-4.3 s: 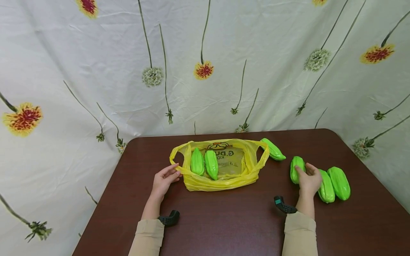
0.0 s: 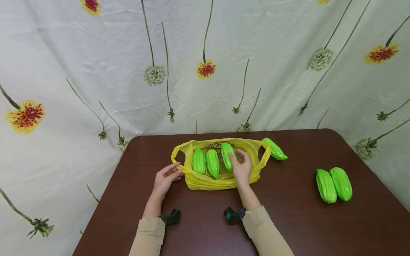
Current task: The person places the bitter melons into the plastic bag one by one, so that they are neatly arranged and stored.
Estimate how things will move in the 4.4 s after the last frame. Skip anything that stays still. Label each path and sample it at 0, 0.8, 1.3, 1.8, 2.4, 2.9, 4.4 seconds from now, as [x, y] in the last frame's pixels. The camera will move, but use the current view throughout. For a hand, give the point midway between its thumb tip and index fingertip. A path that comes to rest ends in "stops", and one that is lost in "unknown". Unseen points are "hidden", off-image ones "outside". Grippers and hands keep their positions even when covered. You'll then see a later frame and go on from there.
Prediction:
right hand: [225, 151] [221, 154] [220, 155] [220, 157] [224, 153] [233, 146] [294, 145]

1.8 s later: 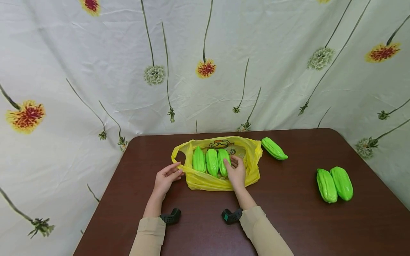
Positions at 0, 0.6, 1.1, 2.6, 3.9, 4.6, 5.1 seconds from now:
right hand: [220, 157] [225, 153] [234, 146] [294, 145] [326, 161] [319, 168] [317, 172]

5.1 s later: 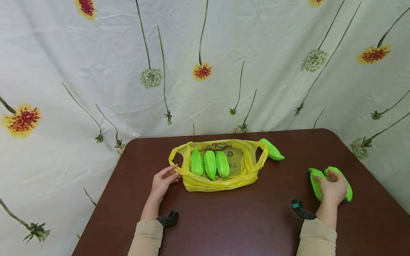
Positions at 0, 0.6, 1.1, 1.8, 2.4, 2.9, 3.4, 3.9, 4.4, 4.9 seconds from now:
green plastic bitter melon: [318, 184] [316, 182] [311, 174] [298, 161] [286, 153] [269, 151] [252, 151] [239, 155] [234, 159] [234, 162]
right hand: [313, 172] [310, 171] [307, 163] [293, 149] [280, 143] [264, 141] [245, 141] [232, 145] [226, 149] [226, 153]

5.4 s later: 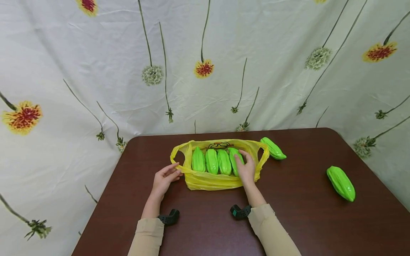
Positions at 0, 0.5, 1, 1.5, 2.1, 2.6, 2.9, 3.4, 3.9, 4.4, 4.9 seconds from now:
green plastic bitter melon: [341, 183] [341, 183] [341, 183] [341, 183] [341, 183] [341, 183] [341, 183] [341, 183] [341, 183] [347, 181] [350, 181]
right hand: [229, 152] [232, 149] [239, 143] [255, 139] [293, 141] [321, 149] [330, 153] [336, 159] [337, 166] [338, 172] [341, 175]

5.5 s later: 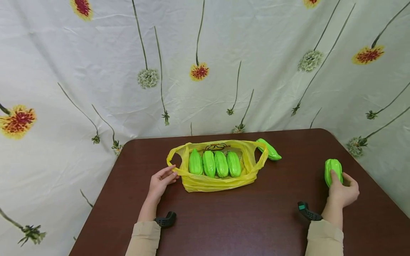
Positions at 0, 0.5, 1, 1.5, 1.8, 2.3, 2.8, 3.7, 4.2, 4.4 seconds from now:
green plastic bitter melon: [334, 174] [324, 165] [307, 154] [293, 147] [280, 145] [257, 145] [236, 147] [214, 155] [207, 158] [207, 158]
right hand: [329, 170] [320, 161] [305, 150] [292, 144] [279, 142] [257, 142] [235, 144] [211, 152] [203, 155] [202, 155]

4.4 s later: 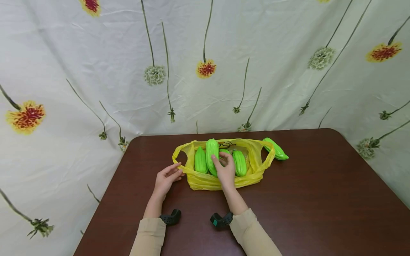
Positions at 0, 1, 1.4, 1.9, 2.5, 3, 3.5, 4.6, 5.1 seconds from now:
right hand: [208, 153] [208, 154] [208, 155] [208, 154] [213, 149] [224, 145] [238, 141] [274, 136] [284, 140]

